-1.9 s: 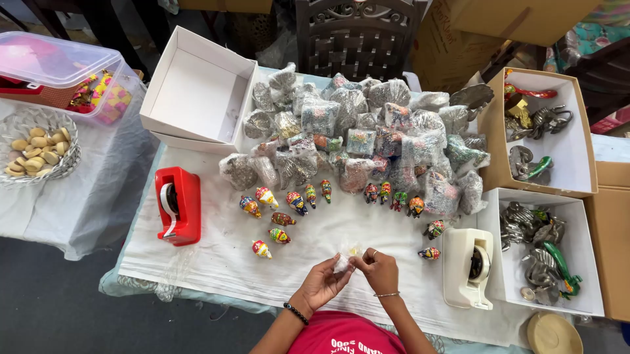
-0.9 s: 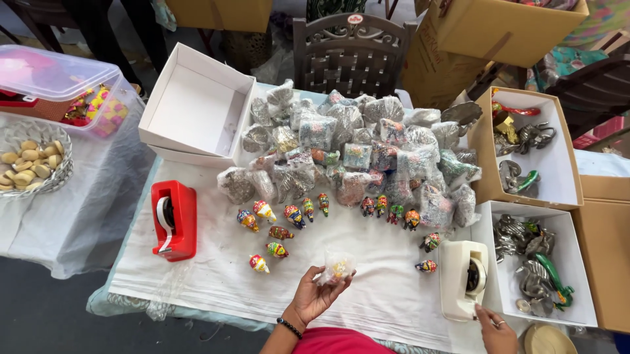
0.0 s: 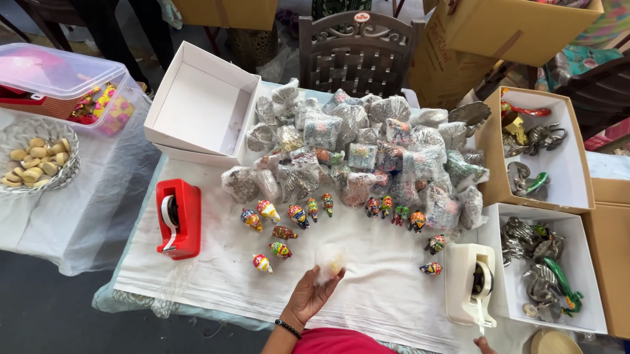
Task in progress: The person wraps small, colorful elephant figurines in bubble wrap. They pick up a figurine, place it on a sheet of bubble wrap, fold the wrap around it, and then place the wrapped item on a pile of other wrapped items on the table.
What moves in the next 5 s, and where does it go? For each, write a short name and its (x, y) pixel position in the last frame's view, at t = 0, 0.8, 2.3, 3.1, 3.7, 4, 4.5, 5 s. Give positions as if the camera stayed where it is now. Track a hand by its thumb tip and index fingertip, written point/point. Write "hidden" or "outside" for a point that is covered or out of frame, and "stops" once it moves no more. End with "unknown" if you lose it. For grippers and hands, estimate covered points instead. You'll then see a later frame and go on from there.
white and yellow figurine in bubble wrap: (332, 264) (353, 275) (346, 261) (342, 262) (356, 247) (364, 208) (371, 129) (366, 126)
left hand: (316, 264)/(335, 264) (348, 283)/(350, 269) (347, 259)/(345, 256) (342, 270)/(332, 242) (350, 253)/(348, 242) (347, 207)/(356, 206) (363, 132)/(364, 124) (356, 127)/(359, 117)
right hand: (486, 326)/(478, 327) (362, 302)/(366, 275) (350, 273)/(349, 267) (347, 254)/(356, 240) (386, 263)/(381, 260) (359, 262)/(365, 247) (359, 258)/(366, 244) (357, 258)/(362, 242)

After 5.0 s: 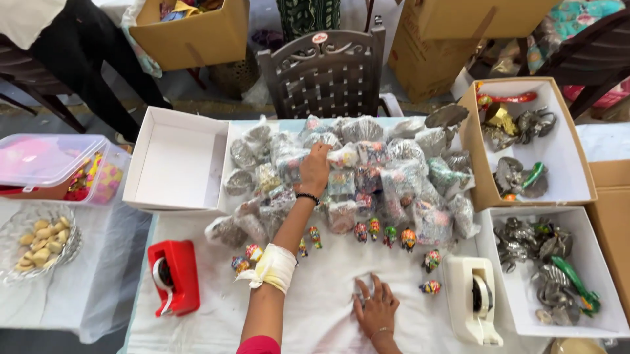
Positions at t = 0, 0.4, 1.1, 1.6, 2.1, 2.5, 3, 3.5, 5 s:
clear bubble wrap sheet: hidden hidden outside outside outside outside (460, 339) (376, 311) (376, 301)
left hand: (328, 161)/(329, 150) (351, 255)/(354, 250) (356, 312)/(364, 293) outside outside outside (424, 316)/(428, 318) (321, 286)/(321, 282) (353, 327)/(360, 323)
right hand: (355, 299)/(358, 280) (363, 295)/(365, 278) outside outside outside outside outside (425, 310)/(426, 304) (362, 260)/(365, 261)

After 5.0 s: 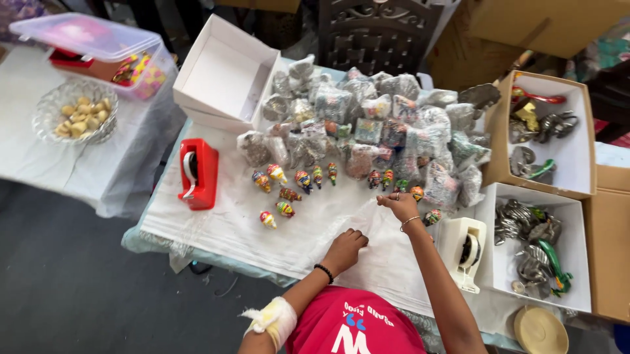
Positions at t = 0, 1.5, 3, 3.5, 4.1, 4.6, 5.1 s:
clear bubble wrap sheet: (382, 231) (385, 198) (369, 181) (357, 190) (333, 212) (366, 228) (366, 234)
left hand: (359, 246)/(365, 244) (390, 198)/(375, 196) (354, 172)/(353, 169) (339, 161)/(338, 175) (319, 185)/(326, 184) (392, 224)/(395, 221) (350, 226)/(355, 217)
right hand: (378, 197)/(379, 201) (399, 174)/(397, 186) (472, 266)/(465, 272) unknown

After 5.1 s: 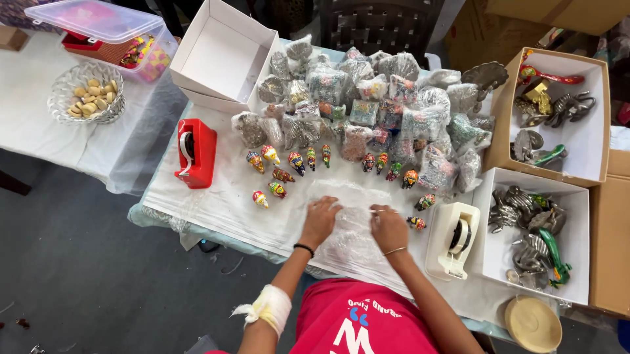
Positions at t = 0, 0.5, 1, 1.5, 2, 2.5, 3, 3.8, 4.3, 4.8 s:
green painted elephant figurine: (394, 171) (394, 171) (394, 171) (394, 171) (394, 171) (394, 171) (394, 171) (394, 171) (371, 194) (348, 218)
left hand: (335, 216)/(340, 207) (343, 203)/(341, 195) (378, 200)/(372, 197) (370, 184)/(368, 181) (370, 192)/(367, 189) (357, 174)/(352, 166) (336, 156)/(330, 142) (379, 175)/(378, 161) (398, 179)/(399, 163) (349, 224)/(344, 211)
right hand: (372, 219)/(372, 210) (354, 220)/(359, 200) (354, 219)/(361, 200) (355, 219)/(360, 197) (355, 217)/(361, 196) (355, 217)/(360, 195) (355, 218)/(359, 197) (355, 217)/(360, 196) (355, 221)/(363, 207) (353, 222)/(358, 198)

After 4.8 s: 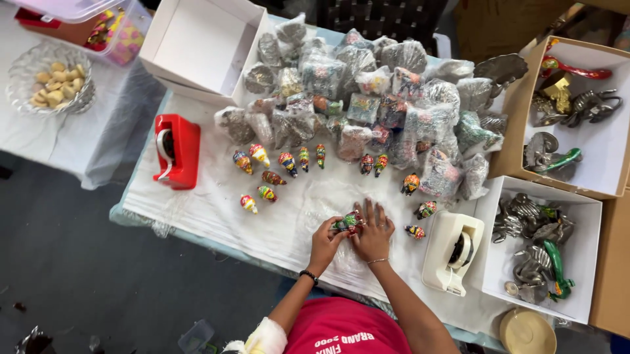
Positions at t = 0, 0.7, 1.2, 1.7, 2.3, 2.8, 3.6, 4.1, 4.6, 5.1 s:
clear bubble wrap sheet: (337, 236) (337, 236) (337, 236) (330, 213) (332, 216) (320, 222) (332, 212) stops
left hand: (347, 233)/(342, 218) (336, 227)/(334, 213) (339, 235)/(337, 220) (334, 217)/(334, 215) (325, 217)/(326, 213) (307, 230)/(296, 214) (347, 233)/(343, 218) (338, 237)/(334, 215) (338, 235)/(334, 215) (334, 232)/(327, 224)
right hand: (352, 230)/(357, 205) (375, 222)/(372, 209) (360, 228)/(370, 220) (333, 237)/(338, 216) (335, 229)/(338, 209) (344, 226)/(330, 216) (349, 222)/(352, 213) (337, 229)/(346, 217) (333, 229)/(343, 216) (339, 233)/(339, 217)

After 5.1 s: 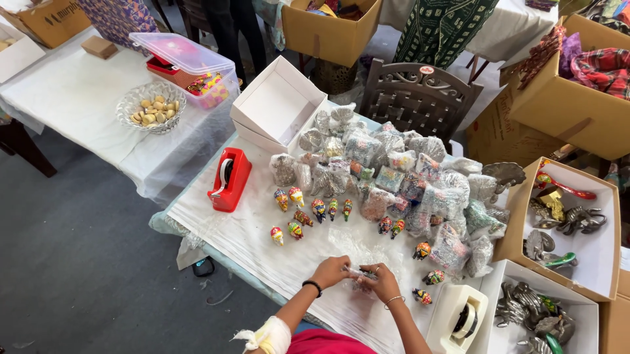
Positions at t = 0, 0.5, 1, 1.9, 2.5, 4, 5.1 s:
left hand: (355, 278)/(349, 269) (340, 289)/(333, 274) (330, 268)/(325, 258) (360, 280)/(358, 261) (354, 297)/(358, 296) (351, 313)/(358, 311) (357, 304)/(359, 296)

